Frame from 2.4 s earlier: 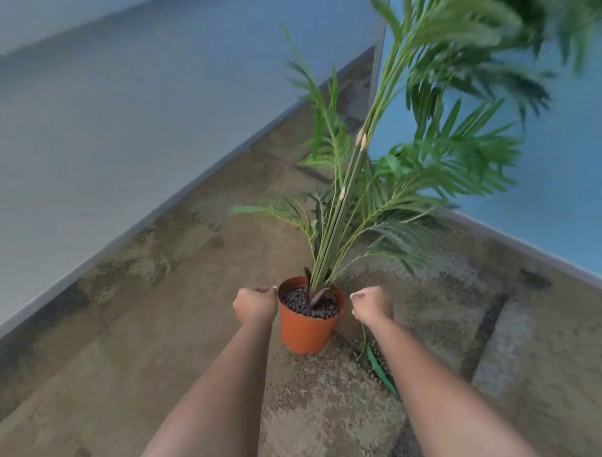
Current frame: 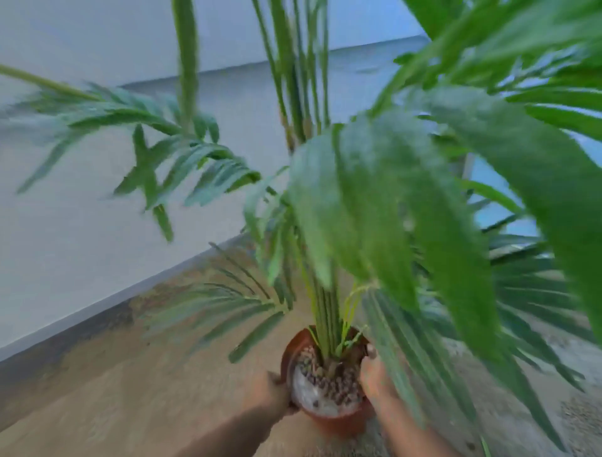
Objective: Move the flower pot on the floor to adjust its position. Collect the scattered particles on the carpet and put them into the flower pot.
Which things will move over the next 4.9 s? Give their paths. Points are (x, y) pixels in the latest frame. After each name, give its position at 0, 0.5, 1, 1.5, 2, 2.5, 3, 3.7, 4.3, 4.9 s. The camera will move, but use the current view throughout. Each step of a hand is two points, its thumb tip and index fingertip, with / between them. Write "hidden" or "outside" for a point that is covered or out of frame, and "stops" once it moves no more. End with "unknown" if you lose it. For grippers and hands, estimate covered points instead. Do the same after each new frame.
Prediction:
orange flower pot with palm plant: hidden (335, 387) (337, 389) (342, 403) (354, 425) (370, 435) stops

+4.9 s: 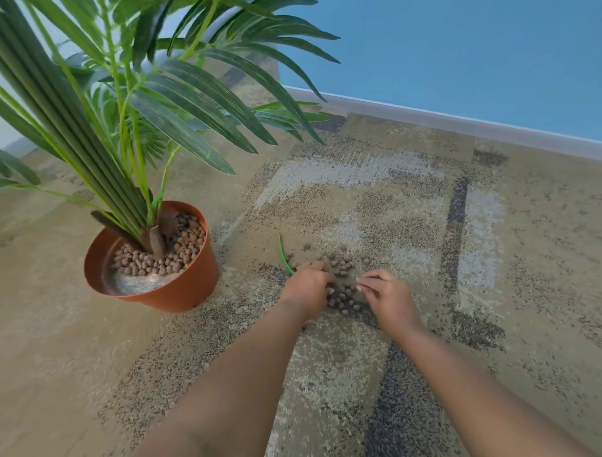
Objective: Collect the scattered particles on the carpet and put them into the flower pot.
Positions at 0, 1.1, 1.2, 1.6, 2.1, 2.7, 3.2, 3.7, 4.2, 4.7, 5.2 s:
bunch of brown clay pebbles: (340, 285) (210, 215) (128, 212) (126, 276) (145, 274) stops
left hand: (327, 293)/(333, 280) (236, 188)/(228, 176) (158, 186)/(143, 173) (117, 286)/(132, 278) (153, 236)/(154, 236) (305, 293)/(306, 254) (317, 285)/(326, 259) (311, 288)/(314, 276) (302, 294)/(305, 283) (130, 251)/(127, 254) (139, 240)/(140, 244)
right hand: (361, 288)/(358, 281) (300, 230)/(302, 219) (251, 224)/(252, 212) (176, 257)/(168, 257) (205, 217)/(193, 215) (352, 277)/(337, 247) (353, 277)/(339, 253) (357, 283)/(349, 270) (354, 283)/(359, 282) (185, 258)/(186, 246) (177, 254)/(172, 245)

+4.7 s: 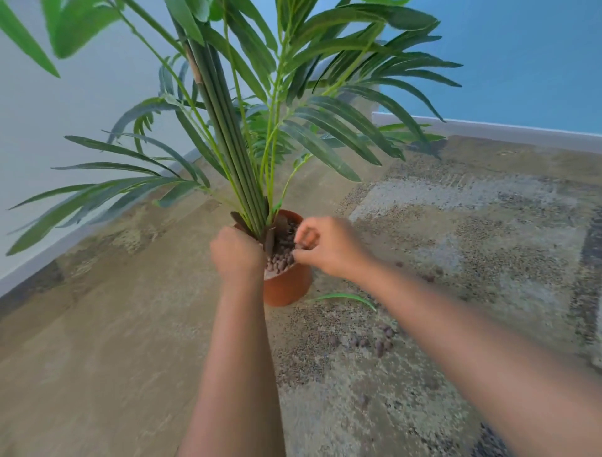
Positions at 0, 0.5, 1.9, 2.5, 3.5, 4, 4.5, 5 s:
narrow loose green leaf: (376, 270) (376, 270) (376, 201) (268, 231) (262, 262) stops
long loose green leaf: (345, 297) (345, 297) (327, 254) (254, 261) (240, 268) stops
left hand: (252, 246)/(249, 248) (260, 238)/(259, 242) (324, 250)/(322, 247) (233, 270)/(227, 268) (312, 232)/(316, 232) (409, 328)/(411, 293) (399, 327)/(414, 306) (412, 335)/(411, 332)
right hand: (296, 255)/(298, 245) (287, 253)/(284, 245) (393, 231)/(392, 221) (299, 241)/(285, 242) (379, 257)/(374, 244) (424, 332)/(420, 313) (439, 328)/(428, 310) (480, 286)/(469, 278)

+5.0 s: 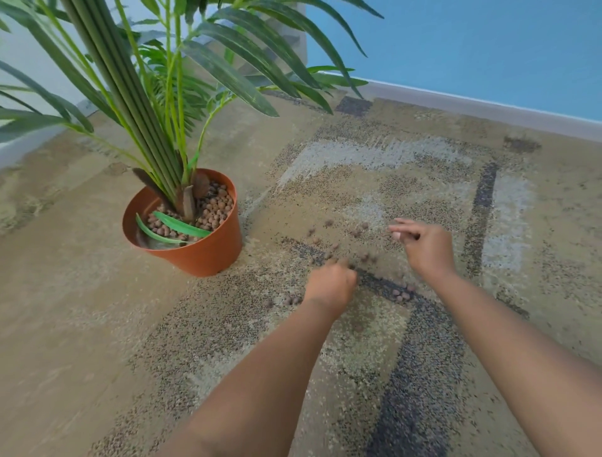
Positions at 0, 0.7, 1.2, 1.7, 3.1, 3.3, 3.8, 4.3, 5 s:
left hand: (342, 286)/(341, 284) (338, 278)/(341, 282) (291, 158)/(288, 160) (168, 233)/(147, 236) (302, 290)/(303, 284) (304, 291)/(311, 285) (300, 270)/(304, 266) (191, 205)/(189, 198) (269, 193)/(266, 193)
right hand: (399, 234)/(391, 228) (378, 241)/(374, 231) (344, 205)/(339, 194) (204, 222)/(189, 225) (336, 281)/(344, 254) (326, 275)/(326, 260) (339, 270)/(336, 268) (286, 198)/(285, 185) (306, 190)/(307, 187)

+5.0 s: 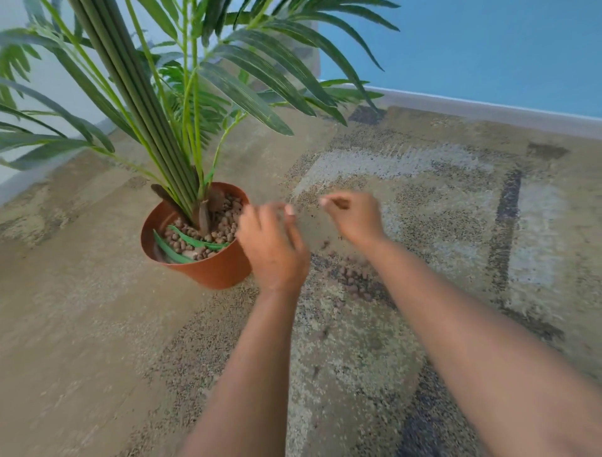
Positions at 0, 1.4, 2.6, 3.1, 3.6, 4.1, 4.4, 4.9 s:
left hand: (284, 208)/(281, 208) (346, 289)/(345, 286) (228, 219)/(224, 213) (190, 232)/(186, 222) (334, 350)/(326, 324) (331, 322)/(328, 319) (328, 319)/(329, 313) (338, 310)/(337, 288)
right hand: (321, 204)/(322, 200) (361, 286)/(352, 266) (283, 221)/(280, 211) (226, 238)/(220, 224) (399, 296)/(414, 290) (354, 309)/(352, 288) (342, 297)/(340, 292) (364, 283)/(363, 278)

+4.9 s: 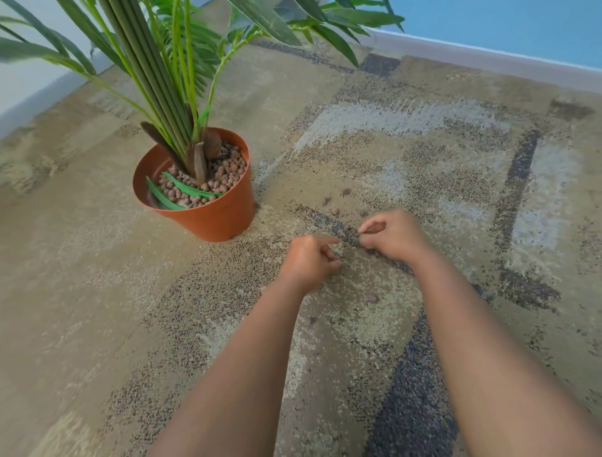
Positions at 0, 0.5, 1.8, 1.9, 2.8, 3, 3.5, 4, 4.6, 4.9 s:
left hand: (337, 265)/(337, 244) (335, 250)/(339, 250) (312, 188)/(313, 183) (289, 178)/(291, 170) (263, 178)/(253, 171) (339, 283)/(334, 262) (313, 336)/(310, 321) (308, 233)/(311, 229) (282, 223)/(283, 216) (300, 230)/(300, 221)
right hand: (365, 239)/(364, 235) (386, 231)/(386, 228) (361, 208)/(364, 205) (343, 191)/(347, 186) (284, 173)/(281, 166) (343, 214)/(339, 217) (375, 320)/(370, 310) (392, 257)/(390, 259) (454, 281)/(456, 282) (420, 273)/(418, 272)

